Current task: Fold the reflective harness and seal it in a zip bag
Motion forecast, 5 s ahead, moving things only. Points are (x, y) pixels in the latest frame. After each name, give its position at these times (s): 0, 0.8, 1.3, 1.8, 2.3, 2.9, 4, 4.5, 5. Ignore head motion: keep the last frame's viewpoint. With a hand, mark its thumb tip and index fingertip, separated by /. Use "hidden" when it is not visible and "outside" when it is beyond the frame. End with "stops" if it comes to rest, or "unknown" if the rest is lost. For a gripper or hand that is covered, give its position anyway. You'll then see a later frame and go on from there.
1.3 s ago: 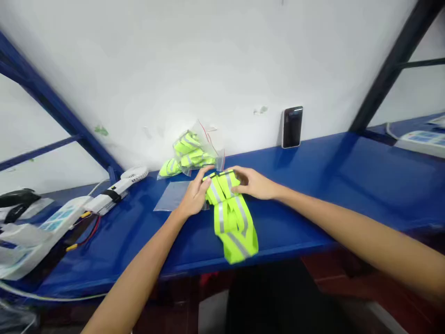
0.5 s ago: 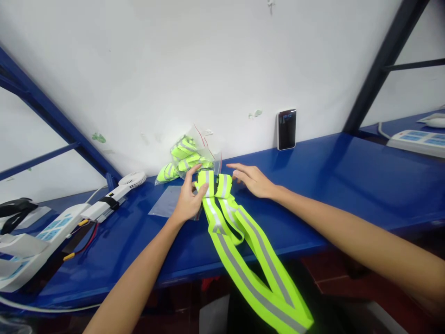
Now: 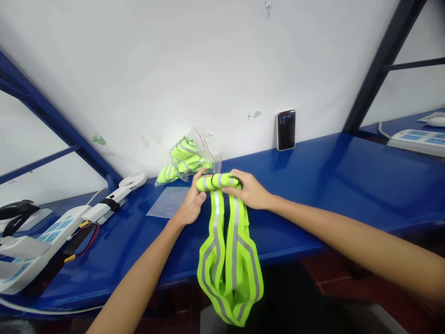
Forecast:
neon yellow reflective harness: (227, 237) (230, 239) (229, 240) (225, 241) (234, 242) (233, 240) stops
left hand: (205, 191)/(206, 168) (203, 182)/(203, 184) (206, 183)/(201, 190) (205, 192)/(210, 175) (210, 182)/(207, 176) (215, 189)/(208, 175) (217, 188)/(210, 180) stops
right hand: (224, 189)/(219, 181) (222, 197)/(214, 182) (221, 188)/(214, 184) (218, 178)/(211, 174) (216, 182)/(215, 180) (217, 185)/(216, 183) (226, 184)/(216, 173) (224, 184)/(215, 175) (216, 189)/(214, 176)

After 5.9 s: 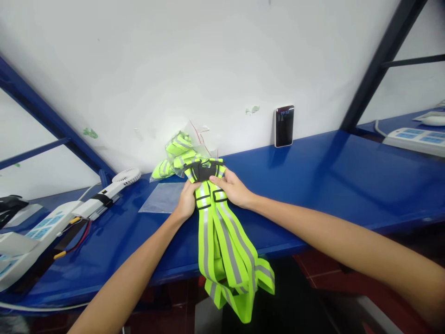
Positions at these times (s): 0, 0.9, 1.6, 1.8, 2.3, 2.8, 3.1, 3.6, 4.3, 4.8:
neon yellow reflective harness: (224, 237) (226, 236) (220, 236) (220, 233) (221, 228) (221, 230) (219, 230) stops
right hand: (208, 177)/(205, 168) (210, 180)/(210, 167) (212, 175)/(207, 169) (213, 175)/(214, 161) (221, 183)/(216, 159) (216, 189)/(218, 152) (215, 190)/(218, 150) (218, 185)/(212, 155) (217, 192)/(213, 152) (221, 187)/(211, 174)

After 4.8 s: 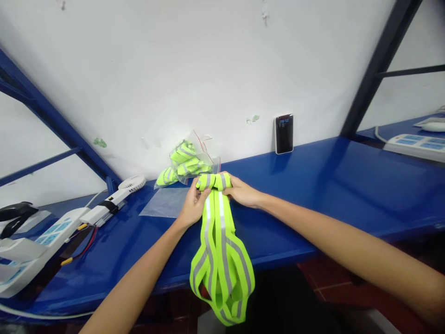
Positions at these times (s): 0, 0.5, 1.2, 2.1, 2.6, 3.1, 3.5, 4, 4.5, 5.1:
neon yellow reflective harness: (219, 237) (223, 238) (222, 239) (221, 242) (214, 236) (218, 232) (219, 233) (220, 233) (223, 229) (219, 226)
left hand: (212, 189)/(208, 180) (216, 196)/(209, 183) (217, 196)/(200, 172) (214, 196)/(203, 173) (214, 190)/(217, 190) (221, 199)/(220, 193) (220, 198)/(217, 189) (207, 187)/(213, 183) (208, 194)/(202, 181) (206, 197)/(197, 188)
right hand: (223, 194)/(214, 181) (225, 193)/(213, 179) (218, 193)/(208, 180) (214, 192)/(207, 189) (215, 187)/(211, 180) (220, 191)/(213, 166) (223, 195)/(216, 179) (228, 194)/(208, 186) (216, 193)/(213, 181) (220, 198)/(211, 177)

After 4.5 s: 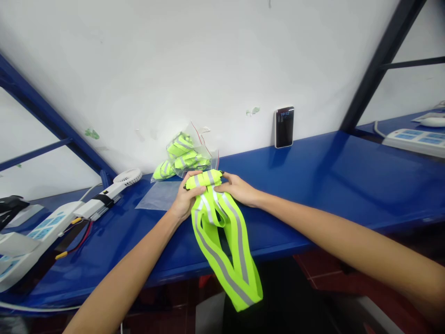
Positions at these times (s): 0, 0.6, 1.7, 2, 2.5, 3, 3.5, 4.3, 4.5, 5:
neon yellow reflective harness: (221, 223) (217, 219) (218, 225) (220, 221) (220, 195) (218, 197) (218, 202) (211, 208) stops
left hand: (206, 188)/(200, 174) (204, 191)/(195, 181) (209, 199)/(209, 182) (211, 198)/(200, 159) (207, 181)/(202, 183) (214, 185)/(211, 186) (213, 186)/(212, 178) (219, 194)/(216, 185) (219, 195)/(218, 188) (219, 198)/(217, 185)
right hand: (214, 187)/(211, 175) (219, 191)/(209, 171) (212, 190)/(210, 178) (213, 187)/(210, 178) (222, 171)/(222, 163) (221, 172)/(220, 164) (218, 183)/(216, 163) (223, 185)/(208, 181) (226, 187)/(206, 184) (214, 200)/(207, 189)

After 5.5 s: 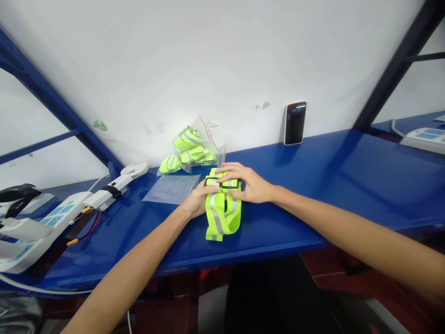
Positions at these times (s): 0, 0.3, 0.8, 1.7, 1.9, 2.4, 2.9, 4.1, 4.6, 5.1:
neon yellow reflective harness: (223, 200) (219, 195) (210, 178) (217, 185) (218, 182) (221, 182) (220, 184) (222, 184) (222, 181) (224, 179)
left hand: (223, 187)/(225, 178) (218, 182)/(216, 171) (210, 182)/(202, 161) (212, 189)/(214, 169) (204, 180)/(214, 167) (222, 185)/(216, 172) (220, 182)/(216, 174) (227, 183)/(218, 176) (227, 183)/(222, 173) (226, 177)/(219, 174)
right hand: (226, 194)/(215, 183) (223, 193)/(216, 164) (225, 193)/(221, 176) (225, 184)/(215, 171) (224, 182)/(216, 168) (223, 180)/(218, 168) (222, 184)/(216, 172) (223, 176)/(217, 166) (224, 171)/(221, 160) (224, 165)/(224, 165)

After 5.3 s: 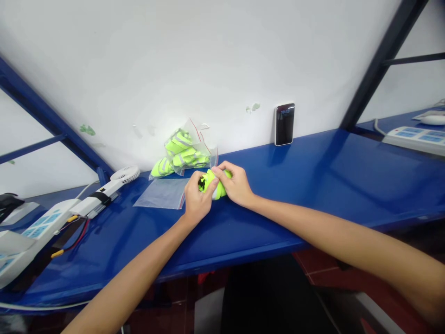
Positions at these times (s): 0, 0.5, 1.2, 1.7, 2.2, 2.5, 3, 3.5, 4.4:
neon yellow reflective harness: (215, 184) (221, 187) (229, 177) (238, 182) (235, 184) (232, 186) (226, 187) (217, 191) (191, 213)
clear plastic zip bag: (161, 194) (161, 194) (192, 199) (199, 196) (202, 187) (200, 192) (197, 196) (193, 195) (200, 209)
left hand: (216, 179)/(209, 181) (210, 186)/(210, 179) (218, 191)/(215, 201) (222, 187)/(221, 196) (235, 201)/(230, 170) (238, 203)/(227, 169) (234, 199)/(226, 173) (231, 205)/(226, 174) (194, 164)/(203, 157)
right hand: (214, 169)/(216, 177) (217, 168)/(224, 176) (226, 159)/(231, 167) (231, 164)/(235, 170) (230, 164)/(233, 173) (226, 164)/(231, 173) (229, 181)/(224, 179) (219, 186)/(217, 179) (212, 194)/(207, 197)

